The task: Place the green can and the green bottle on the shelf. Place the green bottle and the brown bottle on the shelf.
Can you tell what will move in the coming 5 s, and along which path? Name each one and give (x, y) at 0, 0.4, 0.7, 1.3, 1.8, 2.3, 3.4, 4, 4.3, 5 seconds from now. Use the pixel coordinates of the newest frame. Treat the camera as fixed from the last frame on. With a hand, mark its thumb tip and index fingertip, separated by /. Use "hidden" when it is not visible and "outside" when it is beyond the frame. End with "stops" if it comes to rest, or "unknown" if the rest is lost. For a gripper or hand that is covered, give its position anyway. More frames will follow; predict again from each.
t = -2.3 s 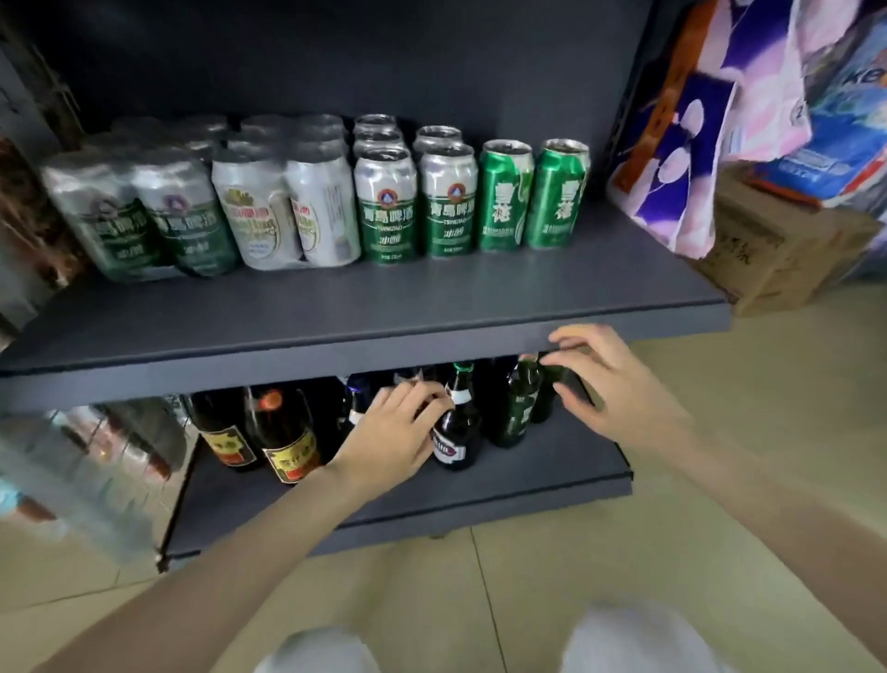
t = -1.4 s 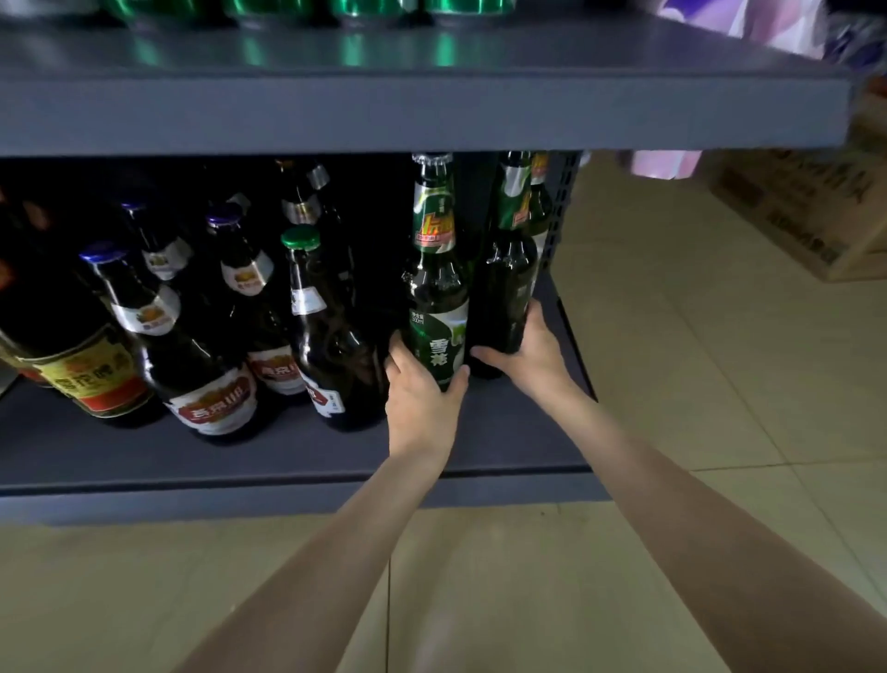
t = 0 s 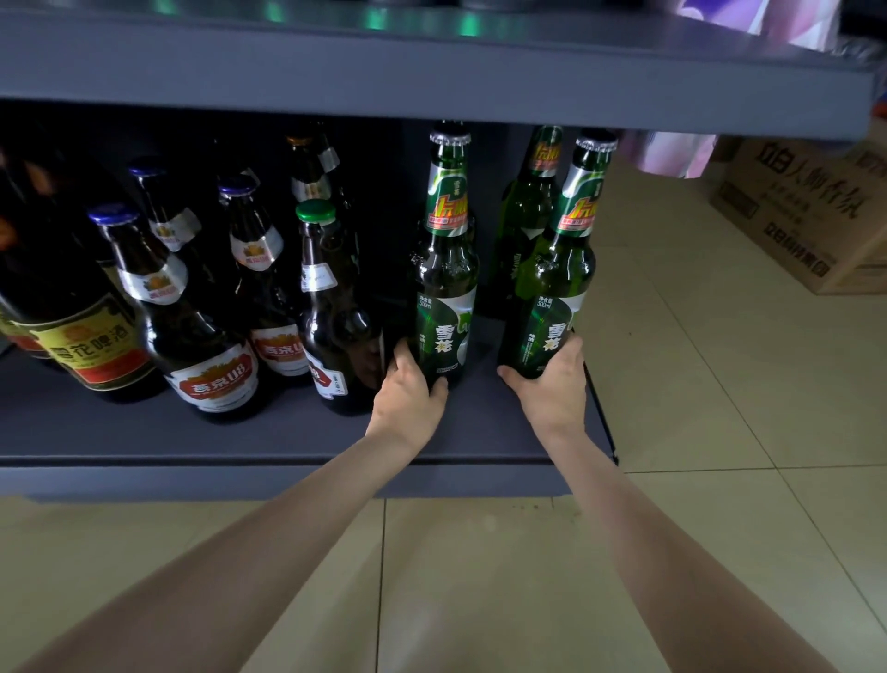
green glass beer bottle: (445, 271) (446, 275) (458, 292) (589, 327) (585, 324) (588, 317) (453, 264) stops
green glass beer bottle: (557, 268) (550, 272) (550, 272) (550, 272) (550, 272) (550, 272) (550, 272) (550, 272) (544, 266) (536, 246)
green glass beer bottle: hidden hidden (442, 227) (442, 227) (447, 227) (458, 209) (439, 204) stops
left hand: (442, 375)/(403, 336) (361, 399)/(348, 409) (347, 390)/(315, 402) (468, 345)/(405, 309) (462, 324)/(413, 294) (466, 305)/(425, 277) (348, 387)/(307, 374) (352, 388)/(314, 363) (351, 390)/(315, 365) (320, 394)/(299, 379)
right hand: (501, 364)/(554, 337) (406, 354)/(464, 303) (411, 365)/(467, 332) (515, 396)/(592, 374) (513, 391)/(587, 379) (512, 393)/(591, 375) (408, 326)/(474, 305) (510, 365)/(571, 342) (500, 355)/(550, 336) (438, 369)/(481, 346)

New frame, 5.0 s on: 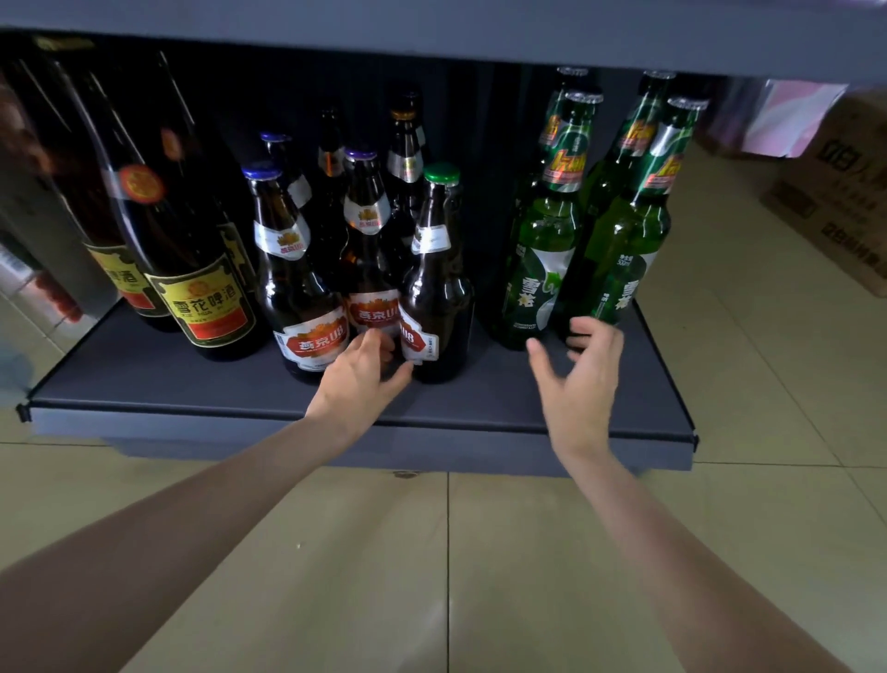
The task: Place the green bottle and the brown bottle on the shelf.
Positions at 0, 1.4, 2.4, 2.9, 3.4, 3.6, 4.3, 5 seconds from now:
brown bottle with green cap: (437, 286) (611, 310) stops
brown bottle with blue cap: (297, 287) (297, 287) (303, 287) (286, 292) (270, 288) (266, 287) (271, 286) (296, 284)
brown bottle with blue cap: (369, 260) (369, 260) (368, 264) (406, 250) (407, 249) (433, 238) (442, 229) (455, 213)
left hand: (409, 359)/(387, 345) (422, 307)/(424, 269) (336, 333)/(278, 293) (308, 348)/(274, 285) (297, 341)/(250, 287) (291, 332)/(220, 287) (315, 345)/(248, 310) (336, 349)/(283, 310)
right hand: (527, 338)/(568, 319) (590, 324)/(648, 286) (340, 298)/(400, 253) (380, 275)/(451, 248) (387, 276)/(452, 251) (414, 266)/(484, 239) (424, 291)/(481, 284) (457, 278)/(498, 266)

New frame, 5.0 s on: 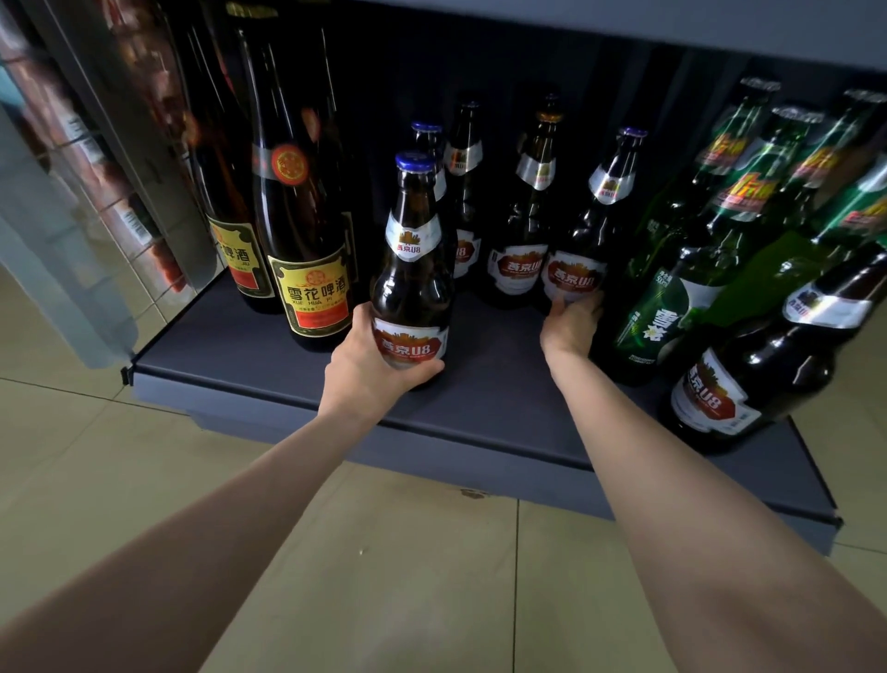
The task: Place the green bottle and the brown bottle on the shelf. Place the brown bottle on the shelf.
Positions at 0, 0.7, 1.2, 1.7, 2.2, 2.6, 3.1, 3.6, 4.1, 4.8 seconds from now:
brown bottle with green cap: (769, 354) (769, 354) (769, 354) (769, 354) (769, 354) (769, 354) (769, 354) (769, 354) (717, 351) (505, 266)
brown bottle with blue cap: (412, 284) (436, 288) (564, 264) (573, 264) (584, 265) (591, 267) stops
brown bottle with blue cap: (589, 229) (594, 210) stops
brown bottle with blue cap: (438, 215) (438, 215) (438, 215) (438, 215) (438, 215) (438, 215) (438, 215) (438, 215) (438, 215) (421, 235)
left hand: (444, 359)/(391, 309) (439, 383)/(411, 309) (556, 349)/(524, 291) (567, 348)/(527, 286) (576, 349)/(536, 283) (583, 352)/(541, 286) (581, 351)/(539, 295) (592, 380)/(561, 339) (470, 323)/(427, 310) (443, 314)/(381, 265)
right hand: (562, 296)/(607, 289) (550, 337)/(565, 299) (593, 389)/(595, 336) (596, 395)/(618, 363) (591, 395)/(615, 331) (593, 385)/(613, 326) (596, 393)/(627, 341) (724, 441)/(785, 442) (633, 399)/(696, 382) (458, 333)/(514, 310)

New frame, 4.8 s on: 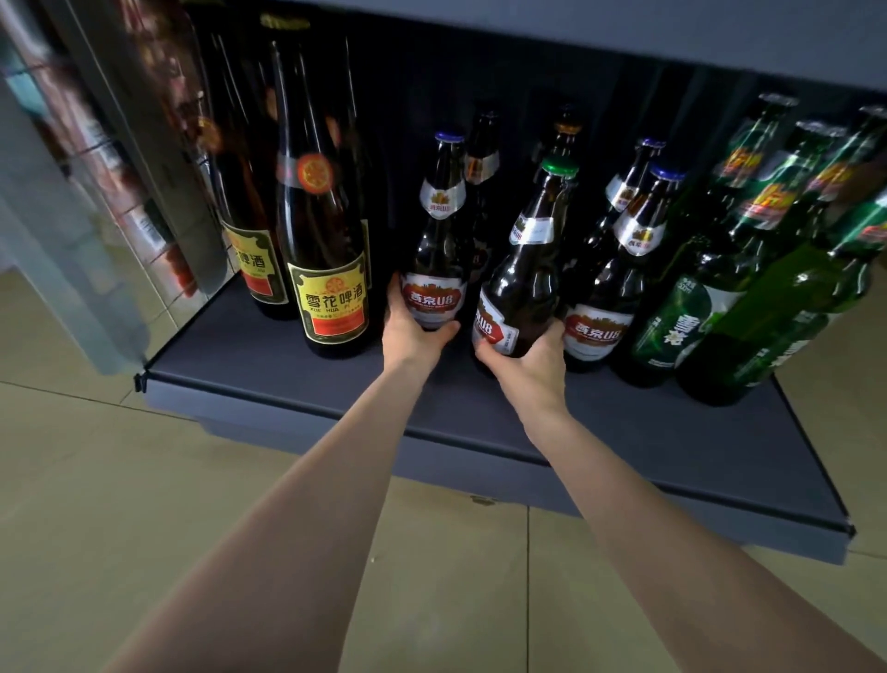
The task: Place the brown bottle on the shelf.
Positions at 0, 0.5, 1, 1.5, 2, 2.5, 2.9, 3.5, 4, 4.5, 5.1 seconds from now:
brown bottle with green cap: (523, 275) (527, 267) (530, 264) (531, 262) (532, 262) (534, 262) (532, 261) (531, 260) (539, 265) stops
brown bottle with blue cap: (438, 243) (439, 247) (442, 248) (443, 249) (455, 251) stops
tall brown bottle with yellow label: (322, 215) (322, 215) (322, 215) (322, 215) (322, 215) (322, 215) (322, 215) (322, 215) (322, 215) (321, 212) (216, 220)
left hand: (458, 321)/(395, 272) (454, 319)/(392, 274) (456, 325)/(398, 274) (455, 326)/(399, 274) (465, 331)/(410, 277) (468, 327)/(409, 278) (462, 324)/(409, 283) (529, 338)/(477, 311) (480, 359)/(451, 332) (355, 330)/(288, 275) (281, 328)/(207, 280)
right hand: (474, 341)/(528, 317) (501, 342)/(537, 336) (485, 332)/(547, 331) (485, 325)/(547, 327) (491, 334)/(537, 338) (503, 339)/(542, 336) (511, 343)/(545, 334) (570, 356)/(616, 347) (548, 372)/(578, 357) (362, 309)/(361, 279) (338, 291)/(395, 269)

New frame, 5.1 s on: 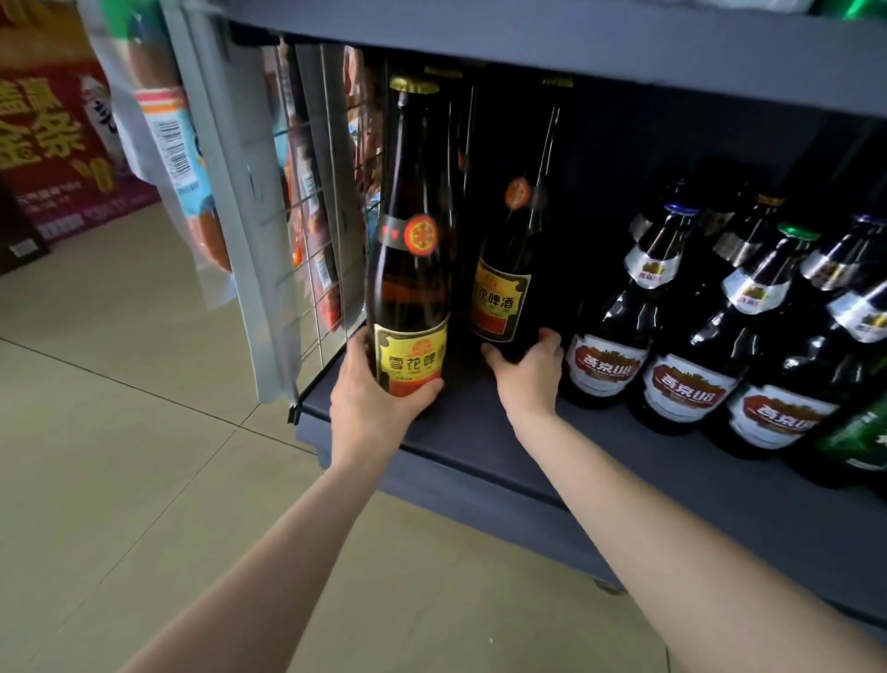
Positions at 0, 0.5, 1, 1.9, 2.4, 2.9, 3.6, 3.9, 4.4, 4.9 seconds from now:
tall brown bottle with yellow label: (413, 271) (392, 258) (390, 258) (520, 260) (546, 247) stops
tall brown bottle with yellow label: (455, 194) (455, 194) (455, 194) (455, 194) (455, 194) (455, 194) (455, 194) (424, 230) (364, 231) (362, 229)
tall brown bottle with yellow label: (511, 229) (524, 218) (547, 206) (538, 203) stops
left hand: (441, 378)/(374, 323) (415, 371)/(359, 310) (413, 373)/(361, 309) (523, 367)/(463, 303) (536, 366)/(490, 311) (540, 365)/(485, 314) (450, 351)/(392, 321) (452, 342)/(400, 295) (411, 334)/(347, 291) (409, 336)/(341, 291)
right hand: (485, 342)/(538, 324) (479, 317)/(542, 304) (501, 304)/(556, 288) (568, 413)/(625, 374) (564, 407)/(626, 376) (580, 391)/(625, 380) (505, 396)/(524, 364) (453, 368)/(468, 322) (424, 297)/(487, 280) (430, 285)/(493, 278)

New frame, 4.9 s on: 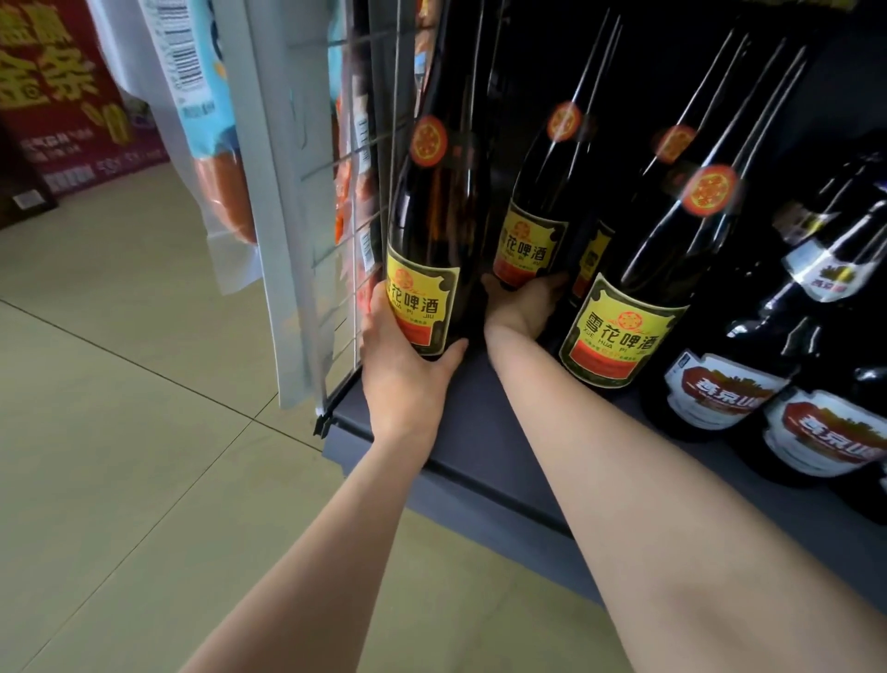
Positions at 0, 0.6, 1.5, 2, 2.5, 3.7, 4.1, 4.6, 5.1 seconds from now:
brown bottle with green cap: (852, 389) (852, 389) (852, 389) (852, 389) (852, 389) (852, 389) (852, 389) (875, 372) (878, 379)
tall brown bottle with yellow label: (668, 243) (668, 243) (657, 238) (651, 233) (652, 235) (661, 242) stops
tall brown bottle with yellow label: (434, 194) (441, 199) (538, 200) (542, 197) (542, 199) (536, 205) stops
tall brown bottle with yellow label: (549, 164) (577, 163) stops
left hand: (467, 336)/(388, 273) (470, 335)/(395, 279) (532, 343)/(468, 283) (533, 338)/(468, 276) (531, 339)/(469, 276) (605, 381)/(544, 341) (735, 443)/(661, 361) (719, 429)/(654, 363) (824, 504)/(789, 460)
right hand: (488, 272)/(564, 269) (477, 375)/(533, 324) (565, 366)/(642, 344) (562, 362)/(630, 343) (562, 363)/(630, 347) (683, 421)/(743, 411) (763, 459)/(797, 469) (787, 467)/(852, 457) outside

